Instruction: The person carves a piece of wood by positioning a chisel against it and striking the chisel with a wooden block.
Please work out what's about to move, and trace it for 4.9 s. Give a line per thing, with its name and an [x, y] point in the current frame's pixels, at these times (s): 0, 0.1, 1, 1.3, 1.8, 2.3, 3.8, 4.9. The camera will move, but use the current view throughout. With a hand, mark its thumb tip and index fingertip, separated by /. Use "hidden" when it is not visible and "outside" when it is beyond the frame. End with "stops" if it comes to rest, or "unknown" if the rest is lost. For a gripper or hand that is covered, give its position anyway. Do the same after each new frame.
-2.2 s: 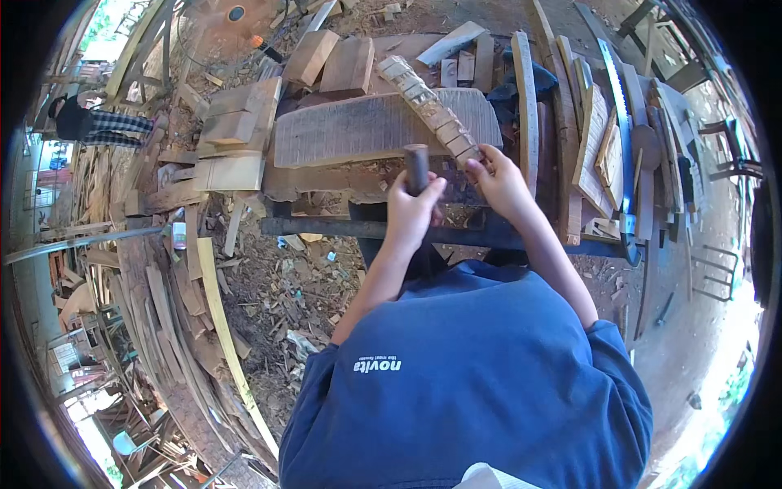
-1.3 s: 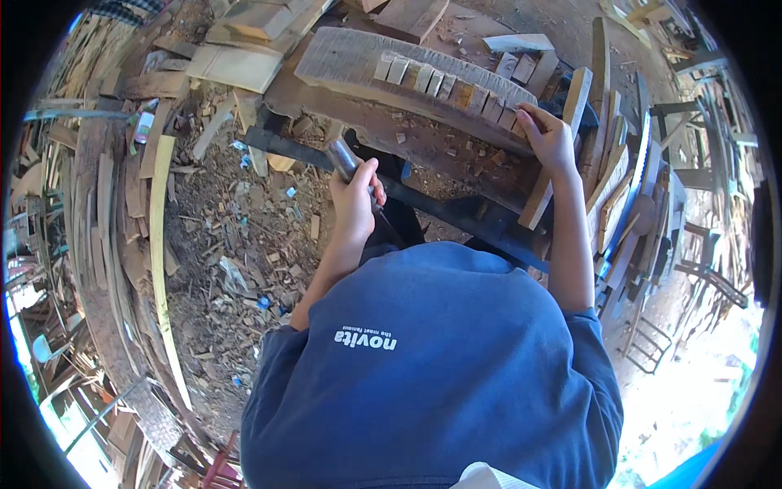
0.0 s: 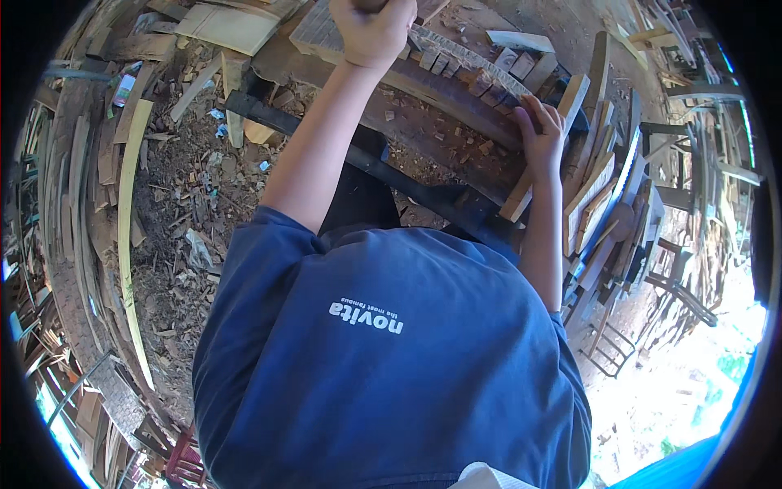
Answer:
wooden-handled chisel: [376, 6] [379, 17] [418, 8] [431, 9] [430, 9] outside outside outside
notched wood piece: [462, 67] [481, 77] stops
long wooden striking block: [555, 142] [555, 142] [562, 150] [667, 64] outside hidden hidden [623, 18]
left hand: outside/[392, 0] [400, 1]/[390, 6] [448, 11]/[447, 7] [460, 16]/[451, 11] [457, 18]/[456, 2] [458, 8]/[452, 2] outside outside
right hand: [517, 109]/[524, 96] [543, 113]/[549, 101] [556, 182]/[560, 182] [658, 143]/[657, 122] [653, 132]/[664, 104] [674, 89]/[690, 62] [654, 108]/[665, 81] [613, 136]/[610, 123]

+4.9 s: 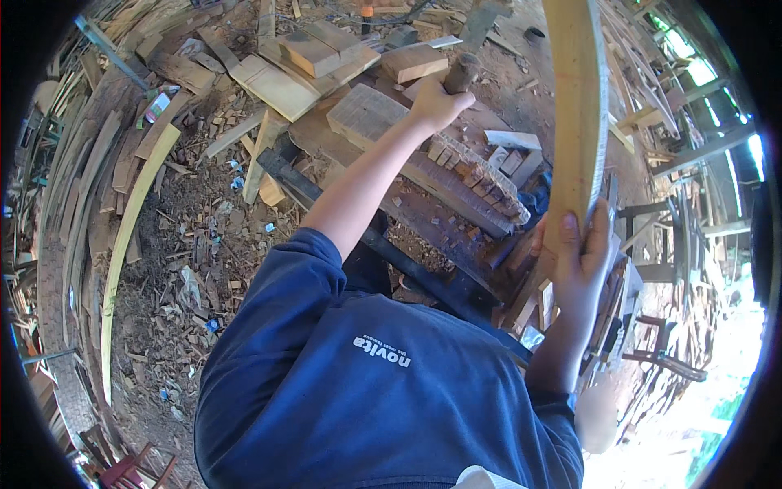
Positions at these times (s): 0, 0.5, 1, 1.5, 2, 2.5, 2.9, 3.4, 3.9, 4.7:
wooden-handled chisel: [456, 81] [469, 85] [396, 154] [419, 180] [391, 138] [413, 96] [421, 106] [417, 105] [428, 98] [431, 91]
long wooden striking block: [579, 116] [509, 208] [507, 188] [507, 191] [506, 190] [502, 193] [503, 192] [503, 193] [507, 192] [639, 97]
left hand: [469, 98]/[463, 97] [480, 105]/[473, 103] [427, 162]/[420, 157] [412, 196]/[421, 149] [419, 138]/[406, 143] [442, 84]/[435, 97] [450, 101]/[439, 107] [448, 101]/[437, 108] [453, 96]/[442, 100] [451, 88]/[443, 92]
right hand: [568, 210]/[568, 201] [501, 261]/[507, 264] [491, 257]/[502, 255] [489, 264]/[499, 263] [488, 265]/[497, 266] [484, 265]/[493, 264] [482, 265]/[492, 264] [483, 266]/[492, 264] [491, 262]/[500, 262] [619, 126]/[628, 99]

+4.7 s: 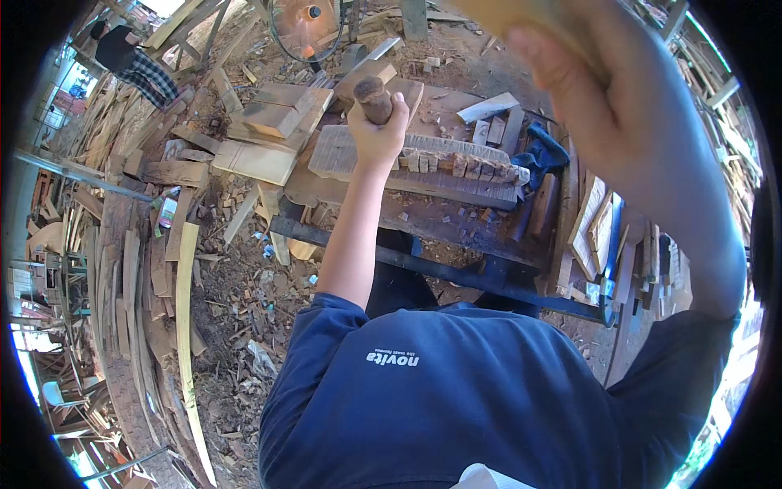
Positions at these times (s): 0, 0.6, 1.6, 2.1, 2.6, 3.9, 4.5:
wooden-handled chisel: [378, 109] [385, 112] [396, 100] [401, 92] [401, 94] [398, 98] [399, 102]
long wooden striking block: [519, 15] [372, 81] [399, 73] [439, 68] [481, 38] [406, 78] [416, 78]
left hand: [394, 97]/[388, 105] [398, 92]/[397, 99] [417, 92]/[411, 92] [421, 90]/[415, 93] [421, 94]/[414, 94] [417, 99]/[412, 103] [421, 104]/[416, 108]
right hand: [513, 62]/[514, 24] [475, 125]/[483, 101] [479, 125]/[480, 82] [519, 113]/[526, 99] [529, 86]/[535, 73] [486, 118]/[492, 92] [504, 140]/[509, 113]

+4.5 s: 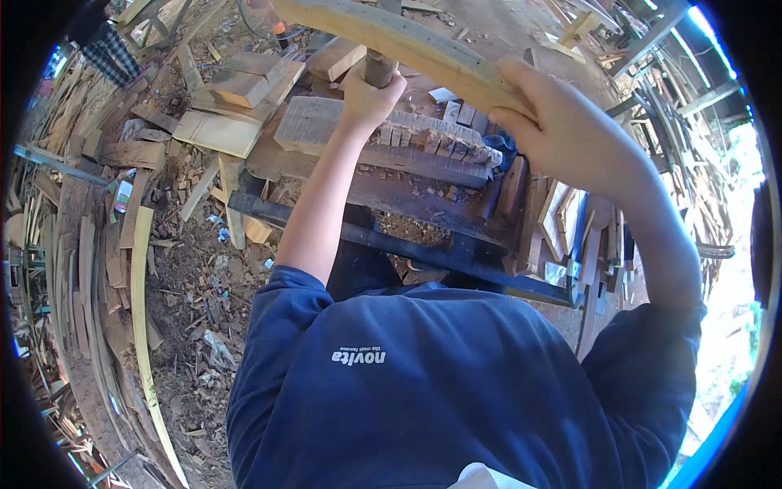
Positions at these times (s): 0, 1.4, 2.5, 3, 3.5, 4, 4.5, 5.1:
wooden-handled chisel: [379, 73] [373, 71] [375, 78] [372, 81] [368, 81] [342, 63] [361, 73] [381, 86]
long wooden striking block: [409, 44] [561, 95] [521, 78] [505, 155] [502, 164] stops
left hand: [401, 76]/[395, 80] [392, 71]/[386, 81] [395, 79]/[390, 83] [391, 79]/[385, 88] [388, 75]/[381, 82] [358, 62]/[351, 61] [345, 45]/[332, 48] [402, 94]/[390, 97]
right hand: [496, 108]/[501, 84] [547, 144]/[559, 126] [537, 157]/[547, 136] [500, 207]/[511, 199] [428, 159]/[437, 136] [427, 156]/[436, 135] [421, 156]/[433, 134] [420, 156]/[434, 135]

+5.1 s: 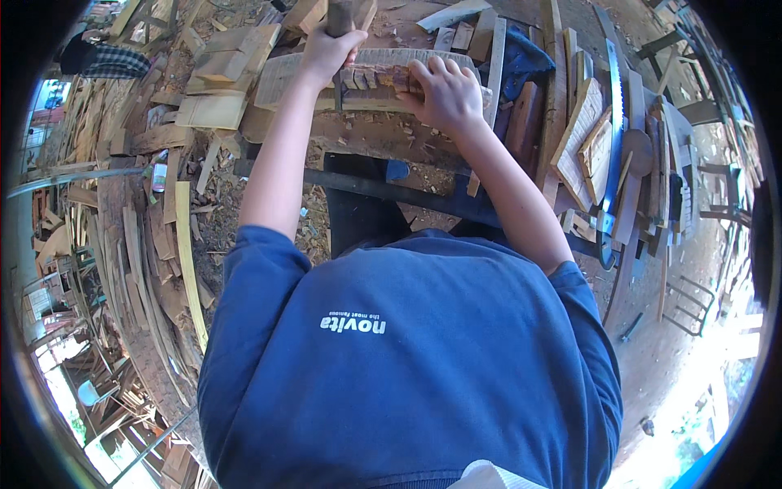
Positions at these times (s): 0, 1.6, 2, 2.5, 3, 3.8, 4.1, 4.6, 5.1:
wooden-handled chisel: [338, 29] [393, 157] [402, 163] [378, 170] [355, 173] [346, 173] [331, 178] [290, 180] [272, 195]
notched wood piece: [401, 78] [398, 109] [417, 116] [409, 134] [381, 143] [375, 138] [363, 145] [380, 79] [376, 81]
left hand: [364, 32]/[352, 38] [420, 167]/[410, 121] [429, 179]/[427, 137] [412, 184]/[415, 150] [395, 183]/[390, 116] [377, 177]/[368, 149] [369, 181]/[355, 154] [326, 168]/[320, 167] [294, 179]/[285, 183]
right hand: [403, 93]/[416, 68] [395, 95]/[411, 65] [421, 107]/[433, 77] [447, 101]/[424, 94] [399, 190]/[397, 174] [390, 196]/[404, 196] [388, 207]/[393, 188] [422, 121]/[430, 92] [400, 92]/[401, 69]

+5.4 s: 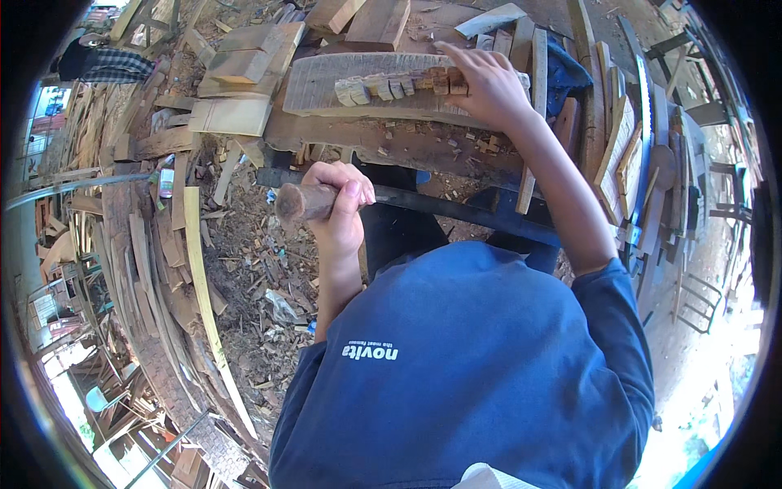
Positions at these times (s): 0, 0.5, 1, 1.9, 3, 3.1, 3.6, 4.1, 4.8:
wooden-handled chisel: [330, 200] [353, 185] [408, 190] [507, 12] outside outside outside outside [520, 0]
notched wood piece: [422, 83] [443, 81] stops
long wooden striking block: [539, 108] [539, 108] [549, 119] [555, 128] [555, 130] [556, 130] [624, 112] hidden hidden
left hand: [354, 182]/[342, 186] [359, 162]/[356, 172] [424, 175]/[410, 173] outside outside outside outside outside [539, 9]/[525, 1]
right hand: [451, 92]/[449, 45] [544, 177]/[543, 171] [516, 165]/[535, 152] [521, 174]/[533, 154] [522, 173]/[529, 160] [524, 171]/[532, 157] [589, 142]/[590, 131] unknown

